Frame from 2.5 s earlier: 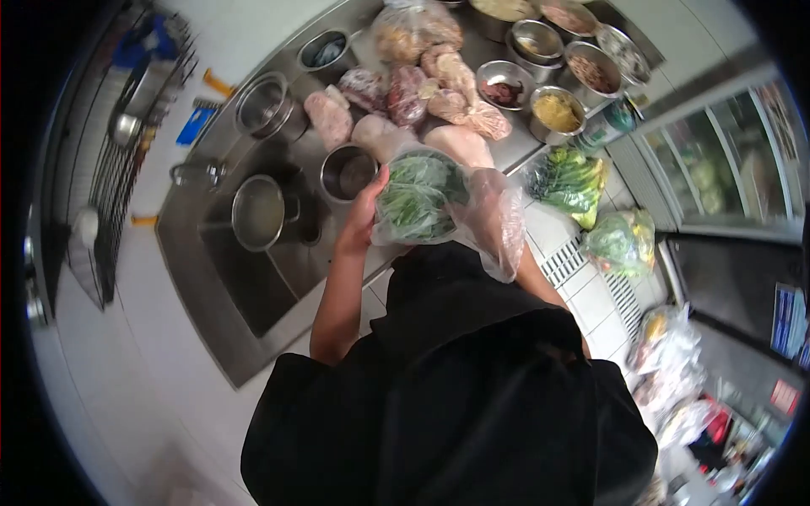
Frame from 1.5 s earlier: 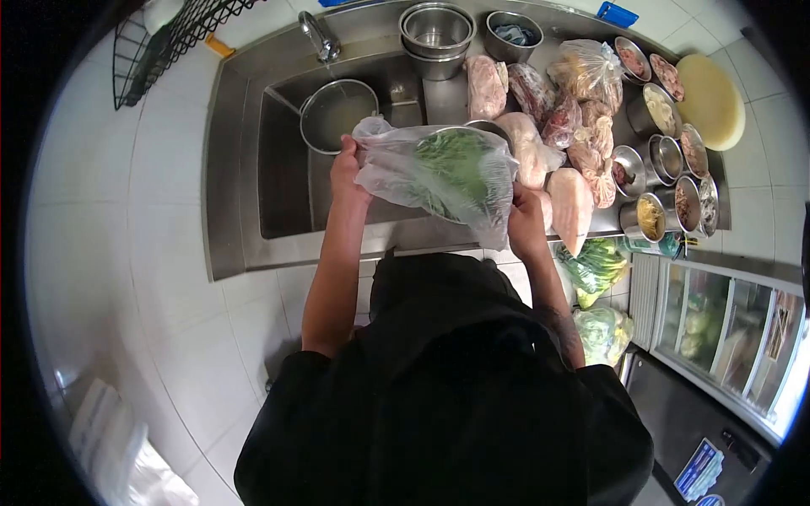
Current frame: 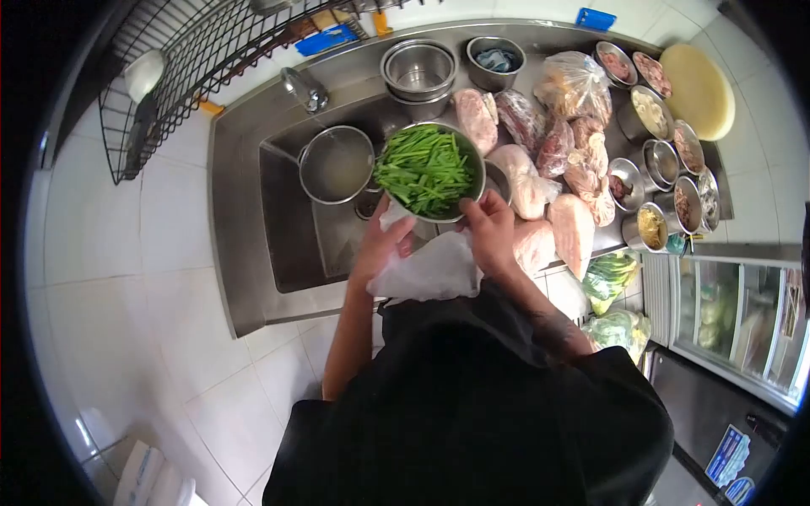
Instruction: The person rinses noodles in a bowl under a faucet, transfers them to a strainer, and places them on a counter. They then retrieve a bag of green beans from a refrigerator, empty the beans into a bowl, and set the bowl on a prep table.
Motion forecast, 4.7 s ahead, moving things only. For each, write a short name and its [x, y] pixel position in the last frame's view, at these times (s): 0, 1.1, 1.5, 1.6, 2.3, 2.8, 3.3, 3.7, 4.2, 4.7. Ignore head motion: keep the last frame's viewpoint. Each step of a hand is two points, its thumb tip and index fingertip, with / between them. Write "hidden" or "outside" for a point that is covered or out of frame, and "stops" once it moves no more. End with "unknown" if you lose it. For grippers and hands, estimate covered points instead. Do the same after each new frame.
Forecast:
wide steel bowl of green vegetables: [432, 171] [436, 192] [433, 192] [434, 193] [378, 199] [356, 208] [386, 206] [464, 171] [560, 273] [573, 264]
clear plastic bag: [428, 268] [430, 259] [427, 257] [427, 258] [391, 260] [372, 264] [387, 269] [410, 242] [527, 211] [595, 223]
handful of green vegetables: hidden [417, 185] [426, 187] [427, 185] [475, 174] [472, 185] [468, 188] [484, 195] [507, 206] [534, 220]
left hand: [405, 209]/[403, 196] [418, 210]/[412, 187] [420, 215]/[406, 183] [421, 216]/[403, 180] [367, 224]/[349, 200] [346, 232]/[337, 210] [366, 229]/[357, 202] [398, 173]/[403, 153] [531, 89]/[581, 119] [595, 248]/[600, 226]
right hand: [467, 199]/[465, 200] [427, 212]/[419, 176] [438, 206]/[433, 168] [438, 203]/[435, 165] [476, 187]/[480, 158] [485, 175]/[489, 165] [476, 189]/[476, 175] [504, 185]/[497, 182] [592, 289]/[582, 286] [589, 283]/[580, 277]

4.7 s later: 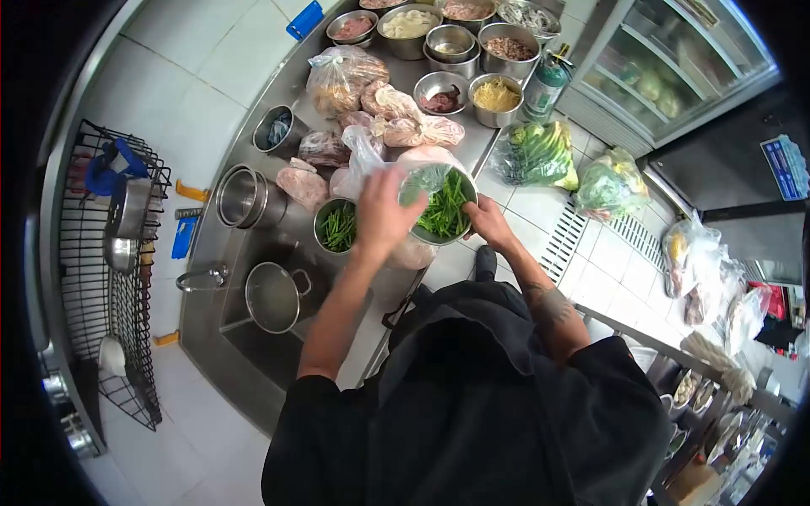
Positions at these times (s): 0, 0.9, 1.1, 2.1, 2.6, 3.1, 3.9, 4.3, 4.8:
wide steel bowl of green vegetables: [438, 204] [385, 157] [384, 185] [605, 277] [650, 309] [639, 260] hidden hidden [681, 245]
clear plastic bag: [386, 171] [362, 148] [351, 196] [631, 292] [645, 345] [638, 282] [621, 302] [632, 304] [676, 293]
left hand: [411, 184]/[392, 168] [397, 187]/[400, 174] [459, 189]/[457, 183] [648, 357]/[648, 352] [639, 331]/[654, 357] [635, 309]/[641, 323] [621, 288]/[625, 300] [637, 295]/[642, 296] [674, 287]/[680, 287]
right hand: [466, 202]/[458, 205] [413, 172]/[416, 183] [420, 198]/[423, 189] [610, 297]/[612, 290] [624, 329]/[631, 329] [624, 296]/[626, 287] [620, 299]/[614, 299] [630, 297]/[622, 296] [638, 330]/[653, 338]

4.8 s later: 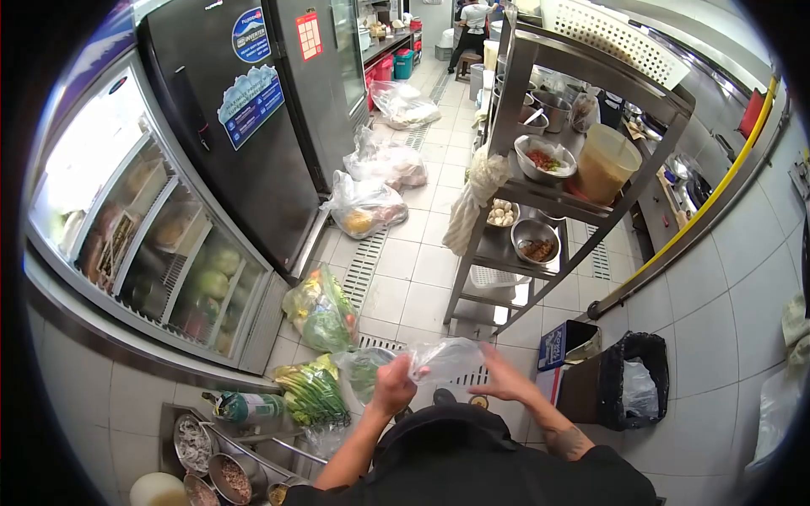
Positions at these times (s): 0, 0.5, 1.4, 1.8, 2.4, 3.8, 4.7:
wide steel bowl of green vegetables: [368, 377] [413, 385] [390, 409] [403, 418] hidden [379, 326] hidden
clear plastic bag: [418, 367] [429, 365] [387, 397] [410, 401] [416, 332] [367, 327] [254, 296]
left hand: [413, 368]/[410, 365] [436, 384]/[414, 335] [431, 379]/[432, 371] [435, 393]/[438, 389] [394, 330]/[393, 322] [348, 334]/[348, 321] [255, 298]/[257, 295]
right hand: [465, 385]/[467, 351] [425, 361]/[425, 350] [445, 362]/[436, 355] [438, 358]/[435, 351] [442, 332]/[437, 333] [344, 321]/[340, 318] [254, 291]/[256, 289]

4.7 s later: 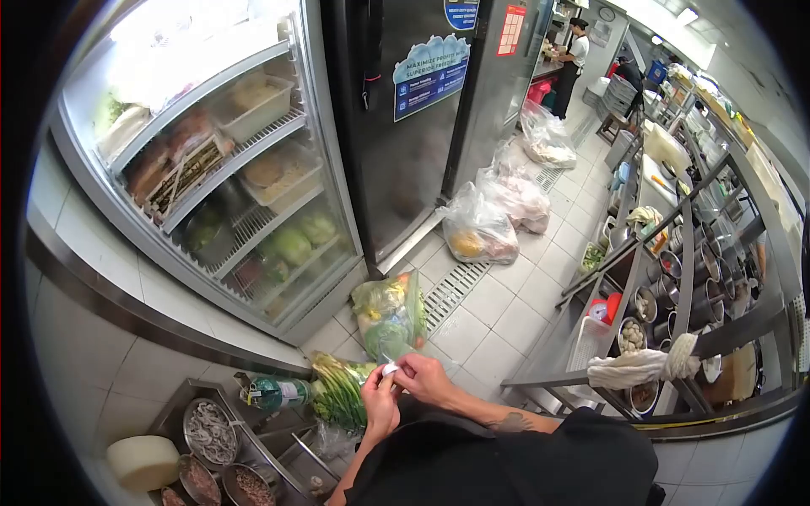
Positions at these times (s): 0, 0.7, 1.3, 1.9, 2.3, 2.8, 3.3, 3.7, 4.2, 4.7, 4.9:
wide steel bowl of green vegetables: hidden hidden [424, 390] [280, 422] [276, 441] [247, 471] [185, 404] [137, 193] [217, 23] stops
clear plastic bag: [391, 369] [432, 361] [412, 386] [277, 421] [272, 444] [246, 473] [188, 411] [137, 199] [211, 24] stops
glass refrigerator door: [221, 171] [221, 171] [221, 171] [221, 171] [221, 171] [214, 154] [228, 107] [382, 69] [451, 44] [466, 101] [401, 129]
left hand: [389, 368]/[391, 363] [417, 360]/[420, 358] [392, 387]/[391, 376] [301, 415]/[271, 405] [280, 457]/[271, 445] [271, 488]/[265, 487] [205, 432]/[200, 443] [128, 214]/[134, 215] [198, 24]/[192, 29] [271, 147]/[266, 139] [286, 246]/[286, 241]
right hand: [397, 370]/[400, 365] [432, 364]/[431, 354] [399, 382]/[398, 381] [266, 435]/[266, 429] [147, 261]/[131, 258] [138, 259]/[139, 256] [221, 331]/[202, 328] [346, 330]/[328, 338] [415, 322]/[385, 333] [416, 317]/[402, 333] [394, 309]/[381, 322]

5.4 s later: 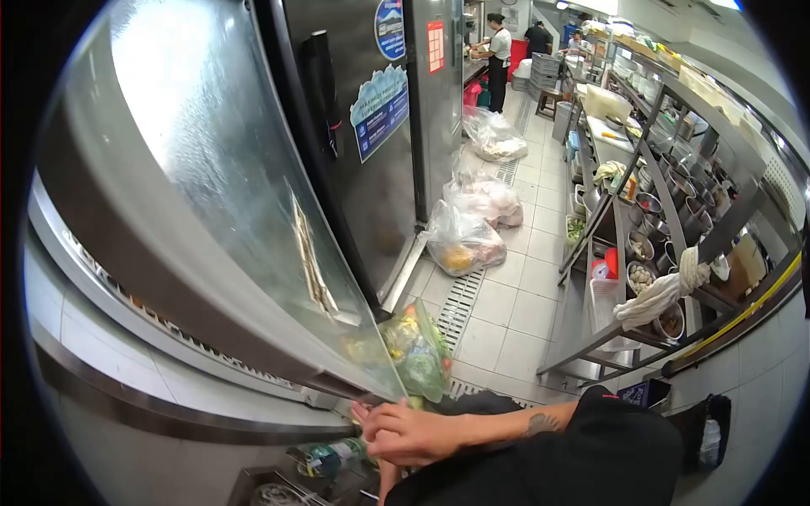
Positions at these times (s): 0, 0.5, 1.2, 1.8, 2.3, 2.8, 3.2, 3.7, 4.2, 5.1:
small deep steel pot: hidden hidden outside outside hidden outside outside [482, 313] [504, 169] [561, 113]
handful of green vegetables: hidden hidden outside outside hidden outside outside [483, 314] [505, 168] [561, 112]
glass refrigerator door: [234, 215] [254, 283] [316, 354] [254, 395] [342, 402] [342, 402] [342, 402] [342, 402] hidden hidden
steel pot of yellow strips: outside outside outside outside outside outside [446, 493] [514, 228] [580, 147] [676, 128]
left hand: [398, 402]/[363, 397] [358, 398]/[338, 403] outside outside unknown
right hand: [395, 451]/[378, 444] [450, 426]/[442, 422] [335, 432]/[336, 413] [363, 444]/[338, 437] [485, 486]/[486, 483] outside [453, 472]/[453, 470] [529, 227]/[527, 232] [593, 149]/[593, 155] [677, 117]/[678, 122]

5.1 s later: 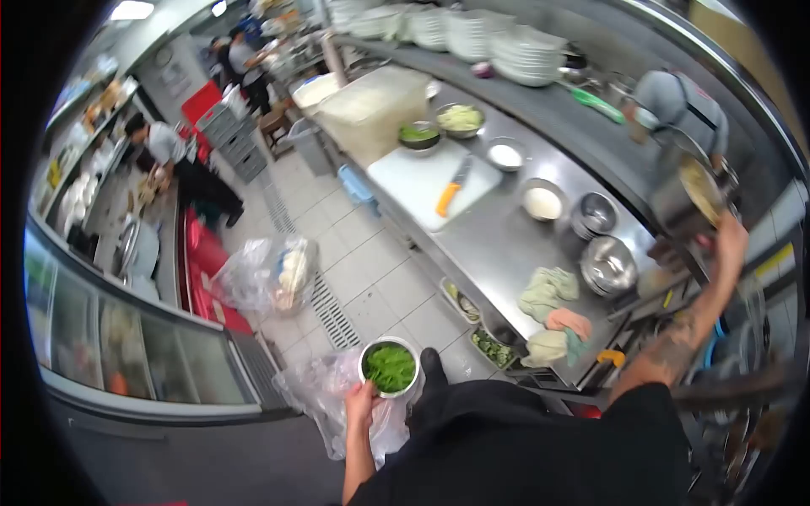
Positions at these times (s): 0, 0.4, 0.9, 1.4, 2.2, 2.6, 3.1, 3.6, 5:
small deep steel pot: [389, 367] [339, 272] [284, 175] [233, 149] [334, 62] [347, 75] [341, 57] [328, 60] hidden
handful of green vegetables: [389, 368] [338, 273] [283, 175] [232, 148] [333, 62] [346, 75] [341, 56] [329, 59] hidden
steel pot of yellow strips: [690, 196] [707, 211] hidden hidden hidden hidden hidden hidden hidden
left hand: [371, 380]/[374, 383] [333, 297]/[336, 300] [288, 211]/[288, 213] [243, 180]/[246, 179] [245, 185]/[246, 189] [240, 170]/[242, 173] [250, 141]/[251, 144] [291, 130]/[291, 132] [406, 145]/[410, 154]
right hand: [724, 207]/[717, 209] [730, 212]/[727, 239] [339, 144]/[339, 140] [256, 164]/[251, 160] [337, 70]/[342, 71] [351, 86]/[353, 86] [340, 71]/[346, 66] [292, 128]/[294, 130] [342, 101]/[336, 92]

